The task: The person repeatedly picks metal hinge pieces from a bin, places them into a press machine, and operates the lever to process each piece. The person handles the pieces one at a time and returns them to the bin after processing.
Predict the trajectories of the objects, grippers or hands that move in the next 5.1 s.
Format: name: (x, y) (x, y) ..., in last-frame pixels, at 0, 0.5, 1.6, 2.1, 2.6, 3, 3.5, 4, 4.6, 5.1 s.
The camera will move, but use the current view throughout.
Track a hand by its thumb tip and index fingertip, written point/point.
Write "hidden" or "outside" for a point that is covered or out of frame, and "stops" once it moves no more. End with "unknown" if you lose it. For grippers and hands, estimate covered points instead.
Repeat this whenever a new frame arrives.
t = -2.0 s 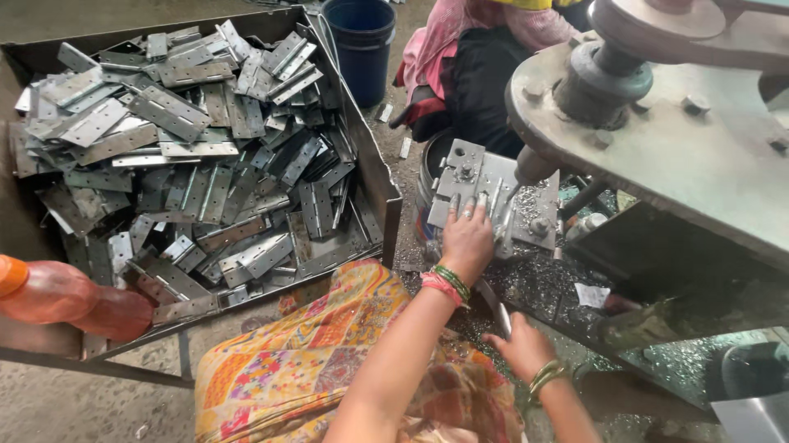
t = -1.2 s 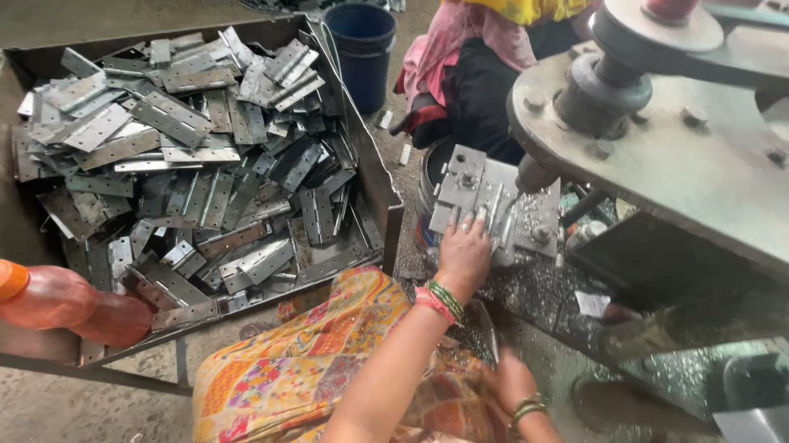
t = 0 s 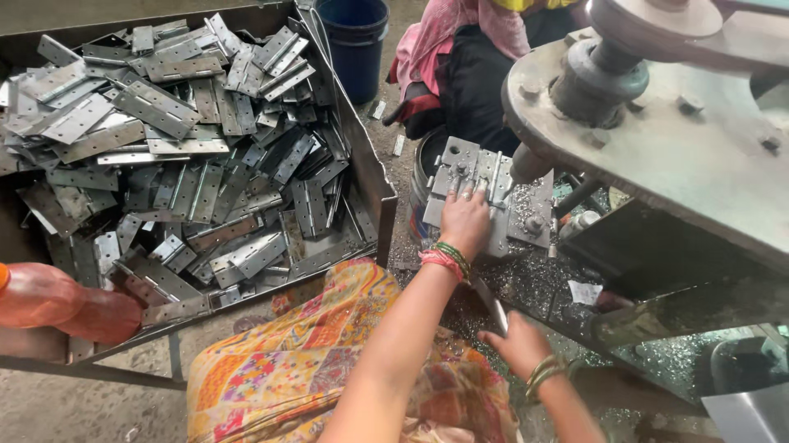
bent metal press lever: (492, 304) (509, 308) (489, 303) (488, 306) (487, 312) (491, 302) (486, 302) (485, 308) stops
steel butt hinge: (492, 177) (489, 174) (489, 174) (489, 174) (494, 160) (496, 151) hidden hidden hidden hidden
steel butt hinge: (309, 207) (309, 207) (300, 230) (478, 232) (484, 210) (488, 199) (487, 190) (487, 179) (484, 246) (453, 209)
left hand: (484, 218)/(483, 209) (439, 217)/(431, 202) (302, 237)/(307, 230) (474, 274)/(474, 267) (475, 245)/(473, 233) (487, 228)/(474, 216) (478, 223)/(478, 214) (479, 216)/(476, 209) (472, 275)/(475, 257) (483, 230)/(485, 210)
right hand: (489, 344)/(510, 337) (505, 327)/(525, 316) (490, 323)/(509, 309) (486, 323)/(504, 308) (483, 339)/(503, 318) (484, 337)/(507, 330) (480, 336)/(505, 330) (477, 342)/(504, 337) (499, 312)/(522, 302) (512, 310)/(542, 296)

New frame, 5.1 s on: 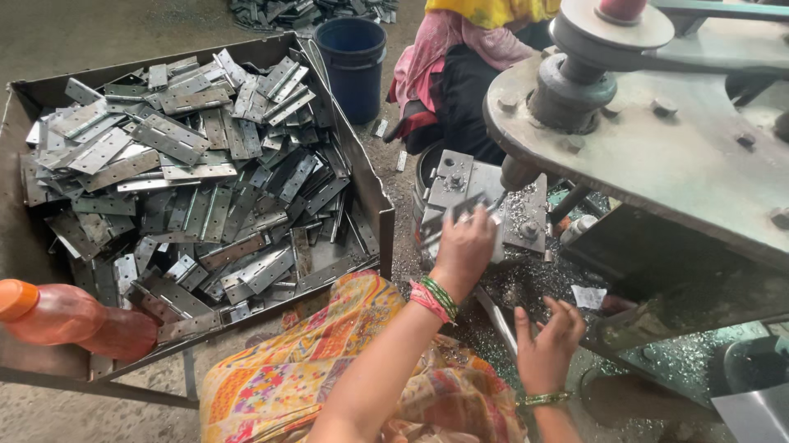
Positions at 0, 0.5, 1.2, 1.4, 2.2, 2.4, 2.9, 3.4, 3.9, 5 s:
bent metal press lever: (494, 316) (492, 317) (486, 340) (491, 328) (488, 336) (497, 316) (500, 328) (515, 326) (505, 319) (487, 328)
steel butt hinge: (455, 218) (483, 235) (486, 228) (489, 229) (492, 200) (496, 196) (494, 186) (494, 186) (494, 186) (491, 176)
steel butt hinge: (261, 272) (261, 272) (261, 272) (261, 272) (261, 272) (261, 272) (261, 272) (261, 272) (270, 249) (486, 220)
left hand: (484, 237)/(486, 217) (485, 261)/(474, 242) (482, 257)/(476, 239) (483, 250)/(476, 236) (490, 237)/(487, 223) (486, 233)/(484, 224) (461, 242)/(460, 231) (306, 248)/(295, 241) (283, 240)/(273, 227) (488, 253)/(477, 232)
right hand: (516, 315)/(546, 301) (503, 321)/(531, 305) (481, 366)/(500, 361) (488, 356)/(511, 348) (482, 368)/(501, 359) (490, 347)/(518, 343) (494, 356)/(517, 352) (517, 348)/(537, 329) (504, 339)/(524, 320) (480, 352)/(503, 342)

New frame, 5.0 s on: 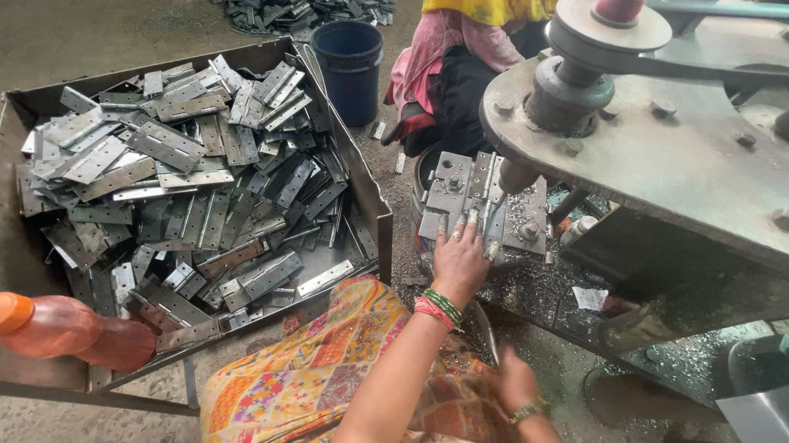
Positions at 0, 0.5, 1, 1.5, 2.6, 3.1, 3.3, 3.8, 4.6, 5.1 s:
bent metal press lever: (487, 332) (481, 341) (487, 335) (494, 316) (485, 340) (493, 311) (491, 310) (490, 318) (488, 332) (488, 331)
steel butt hinge: (488, 180) (482, 180) (492, 164) hidden hidden hidden hidden hidden hidden hidden
steel butt hinge: (485, 224) (479, 229) (484, 210) (487, 205) (485, 184) (483, 238) (486, 256) (453, 224) (483, 223) (484, 210)
left hand: (486, 257)/(475, 236) (470, 259)/(468, 247) (479, 240)/(474, 229) (481, 247)/(477, 239) (477, 221)/(476, 218) (478, 276)/(476, 264) (474, 282)/(475, 271) (481, 243)/(470, 222) (474, 263)/(472, 245) (477, 250)/(474, 237)
right hand: (481, 356)/(503, 346) (476, 362)/(498, 357) (485, 357)/(505, 352) (486, 352)/(514, 342) (478, 363)/(498, 360) (502, 315)/(526, 302) (504, 317)/(532, 301) (503, 318)/(530, 301) (480, 367)/(505, 350) (480, 362)/(498, 357)

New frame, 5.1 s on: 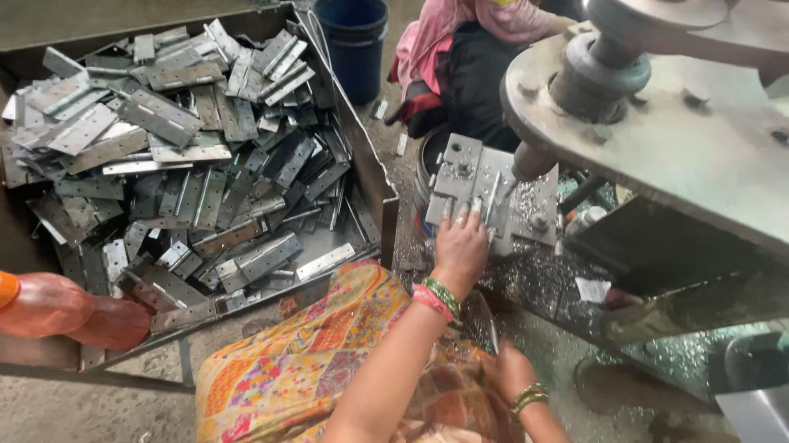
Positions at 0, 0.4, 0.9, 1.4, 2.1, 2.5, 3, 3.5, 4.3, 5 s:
bent metal press lever: (488, 324) (485, 333) (483, 337) (511, 308) (511, 309) (495, 308) (495, 308) (487, 326) (490, 331) (491, 323)
steel butt hinge: (491, 201) (492, 195) (489, 184) (500, 180) (500, 180) (500, 180) (494, 175) (496, 167) hidden hidden
steel butt hinge: (265, 260) (265, 260) (265, 260) (265, 260) (256, 255) (351, 215) (489, 227) (491, 217) (492, 201) (493, 192)
left hand: (482, 241)/(479, 228) (488, 233)/(486, 221) (484, 220)/(483, 209) (325, 248)/(316, 227) (280, 245)/(282, 236) (339, 236)/(338, 208) (493, 257)/(479, 233) (483, 243)/(479, 227) (485, 225)/(483, 215) (484, 230)/(484, 218)
right hand: (480, 355)/(497, 350) (477, 361)/(498, 353) (477, 368)/(497, 363) (525, 332)/(544, 314) (518, 333)/(537, 312) (494, 327)/(513, 312) (480, 336)/(511, 320) (480, 352)/(507, 339) (483, 357)/(508, 348) (480, 354)/(505, 342)

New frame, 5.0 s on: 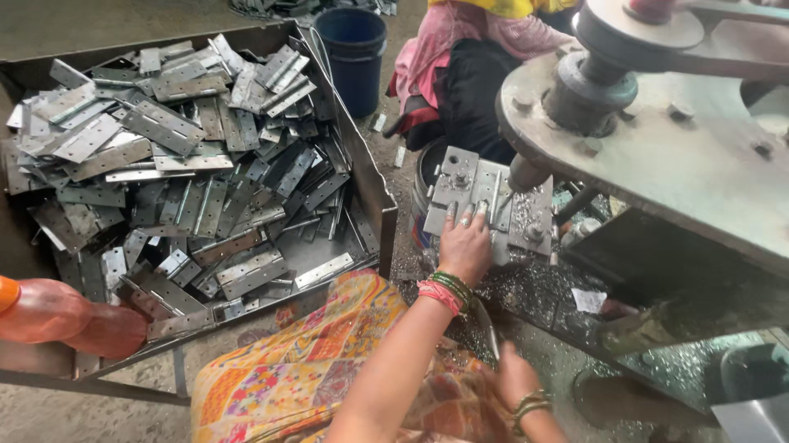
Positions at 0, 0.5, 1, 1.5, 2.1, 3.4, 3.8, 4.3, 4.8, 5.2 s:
bent metal press lever: (488, 329) (487, 331) (491, 316) (490, 315) (498, 314) (484, 335) (495, 308) (495, 308) (495, 316) (509, 313)
steel butt hinge: (492, 198) (494, 185) (488, 257) (451, 213) (490, 239) (485, 212) (492, 194) (494, 181) (488, 186) (489, 187)
left hand: (482, 236)/(482, 224) (483, 216)/(480, 215) (477, 279)/(479, 267) (471, 240)/(461, 216) (496, 265)/(479, 242) (477, 246)/(476, 230) (484, 229)/(485, 217) (485, 220)/(483, 213) (486, 221)/(481, 216) (300, 268)/(301, 249)
right hand: (477, 359)/(502, 347) (482, 357)/(499, 357) (485, 337)/(506, 327) (480, 338)/(506, 324) (483, 342)/(514, 335) (478, 362)/(498, 355) (486, 346)/(512, 335) (488, 346)/(513, 339) (489, 341)/(508, 346) (504, 341)/(531, 335)

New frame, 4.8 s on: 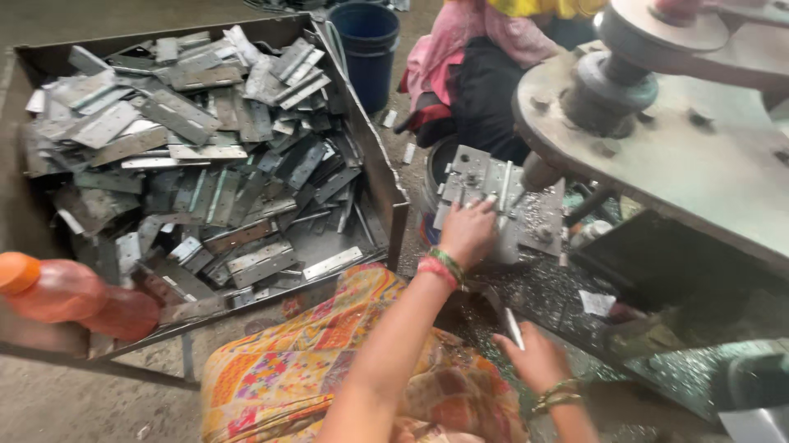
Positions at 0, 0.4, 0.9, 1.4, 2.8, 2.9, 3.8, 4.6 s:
bent metal press lever: (505, 316) (519, 314) (516, 319) (501, 314) (490, 340) (497, 328) (492, 335) (495, 310)
steel butt hinge: (261, 265) (261, 265) (264, 258) (430, 211) (499, 215) (501, 215) (507, 186) (499, 239)
left hand: (500, 221)/(494, 216) (312, 263)/(313, 244) (261, 261)/(263, 257) (412, 218)/(413, 200) (488, 253)/(486, 240) (489, 252)/(487, 238) (492, 221)/(492, 212) (488, 273)/(493, 260)
right hand: (499, 341)/(518, 347) (514, 342)/(541, 337) (509, 348)/(534, 344) (491, 340)/(518, 342) (482, 376)/(503, 368) (487, 363)/(513, 353) (484, 372)/(503, 365) (505, 328)/(530, 314)

